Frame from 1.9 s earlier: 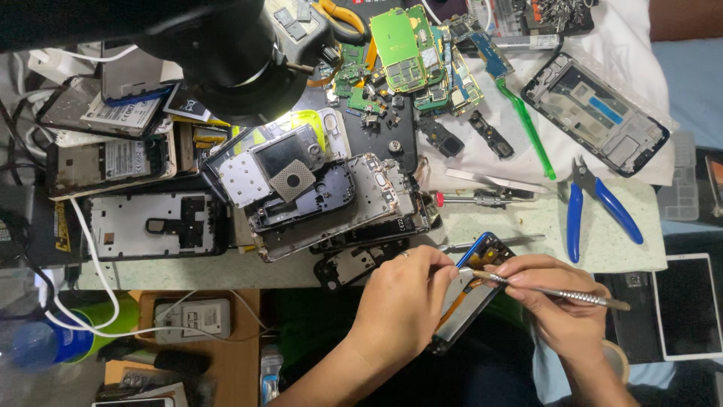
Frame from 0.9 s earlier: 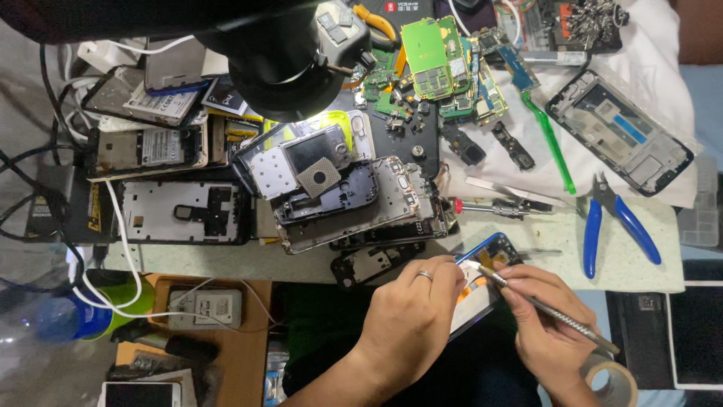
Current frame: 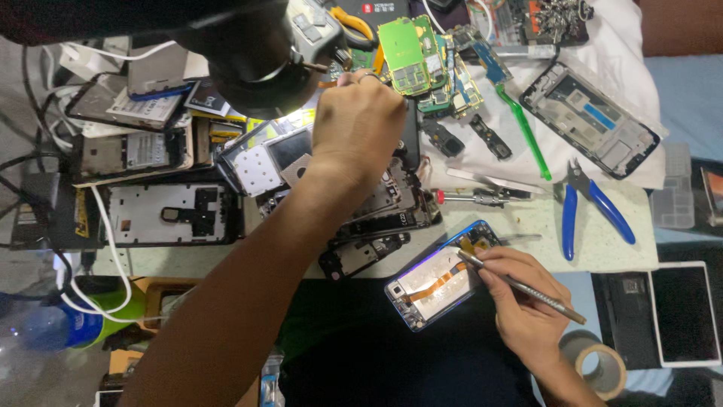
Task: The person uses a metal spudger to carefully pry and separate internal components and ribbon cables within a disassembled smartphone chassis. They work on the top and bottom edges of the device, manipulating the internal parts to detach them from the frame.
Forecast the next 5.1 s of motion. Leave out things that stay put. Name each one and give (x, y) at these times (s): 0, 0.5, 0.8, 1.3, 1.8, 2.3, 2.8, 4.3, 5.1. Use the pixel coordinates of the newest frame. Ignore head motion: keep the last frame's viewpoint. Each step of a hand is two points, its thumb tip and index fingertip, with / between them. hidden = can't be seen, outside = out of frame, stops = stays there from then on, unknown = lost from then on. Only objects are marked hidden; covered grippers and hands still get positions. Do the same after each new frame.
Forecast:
metal spudger with blade tip: (521, 287) (523, 286) (521, 291) (559, 262) (504, 258) (512, 244) (558, 269) (546, 287) (537, 296)
metal tweezers: (506, 237) (506, 237) (506, 237) (506, 237) (506, 237) (482, 210) (502, 207) stops
left hand: (369, 114)/(369, 106) (416, 183)/(416, 174) (424, 282)/(429, 255) (427, 283)/(431, 250) (426, 291)/(434, 255) (426, 286)/(434, 254) (428, 285)/(436, 250) (429, 277)/(438, 250) (429, 274)/(436, 247)
right hand: (485, 272)/(487, 263) (486, 272)/(487, 261) (484, 276)/(487, 266) (524, 258)/(524, 250) (511, 264)/(495, 241) (509, 228)/(507, 216) (517, 264)/(506, 250) (497, 280)/(494, 265) (494, 282)/(493, 269)

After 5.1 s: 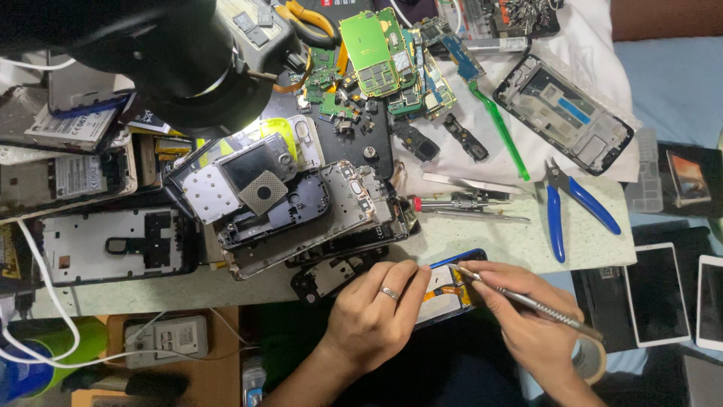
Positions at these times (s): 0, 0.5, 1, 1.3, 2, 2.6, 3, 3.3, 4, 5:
blue smartphone chassis with orange ribbon cable: (436, 295) (435, 296) (437, 296) (447, 298) (452, 297) (447, 291) (448, 290) (449, 290) (454, 295) (441, 299)
metal spudger with blade tip: (529, 302) (524, 307) (506, 319) (514, 324) (567, 280) (538, 316) (541, 314) (539, 313) (563, 313) (501, 176)
left hand: (415, 292)/(420, 262) (410, 294)/(419, 262) (410, 287)/(422, 258) (415, 278)/(421, 257) (416, 268)/(429, 251) (417, 263)/(430, 246) (416, 263)/(429, 244) (419, 264)/(429, 242) (417, 274)/(434, 244) (400, 286)/(419, 255)
right hand: (482, 289)/(482, 276) (474, 291)/(475, 276) (476, 301)/(480, 283) (470, 293)/(470, 278) (496, 267)/(488, 250) (476, 299)/(477, 264) (476, 301)/(480, 267) (478, 301)/(478, 269) (502, 294)/(499, 263) (496, 186)/(499, 168)

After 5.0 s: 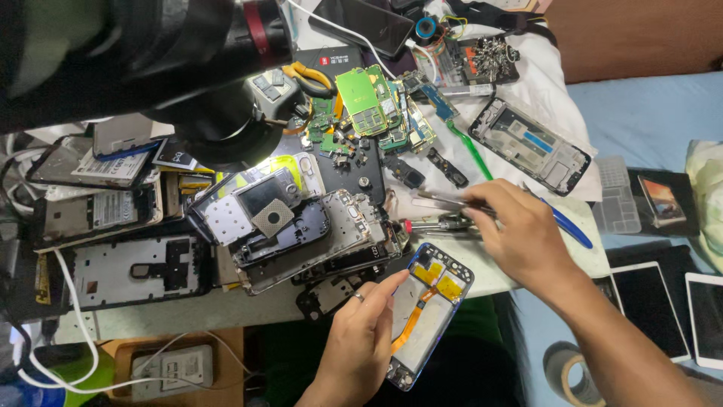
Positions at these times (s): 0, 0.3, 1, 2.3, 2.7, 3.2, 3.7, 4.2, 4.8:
metal spudger with blade tip: (465, 205) (446, 211) (449, 216) stops
left hand: (389, 306)/(404, 277) (394, 307)/(411, 275) (400, 306)/(404, 274) (401, 299)/(402, 277) (413, 297)/(417, 288) (414, 295)/(416, 294) (412, 290)/(417, 292) (413, 293)/(416, 294) (416, 295)/(416, 294)
right hand: (467, 214)/(466, 200) (460, 213)/(452, 203) (438, 281)/(424, 270) (456, 261)/(455, 253) (462, 290)/(451, 275) (445, 286)/(453, 273) (449, 290)/(443, 280) (443, 289)/(443, 286) (443, 285)/(443, 283)

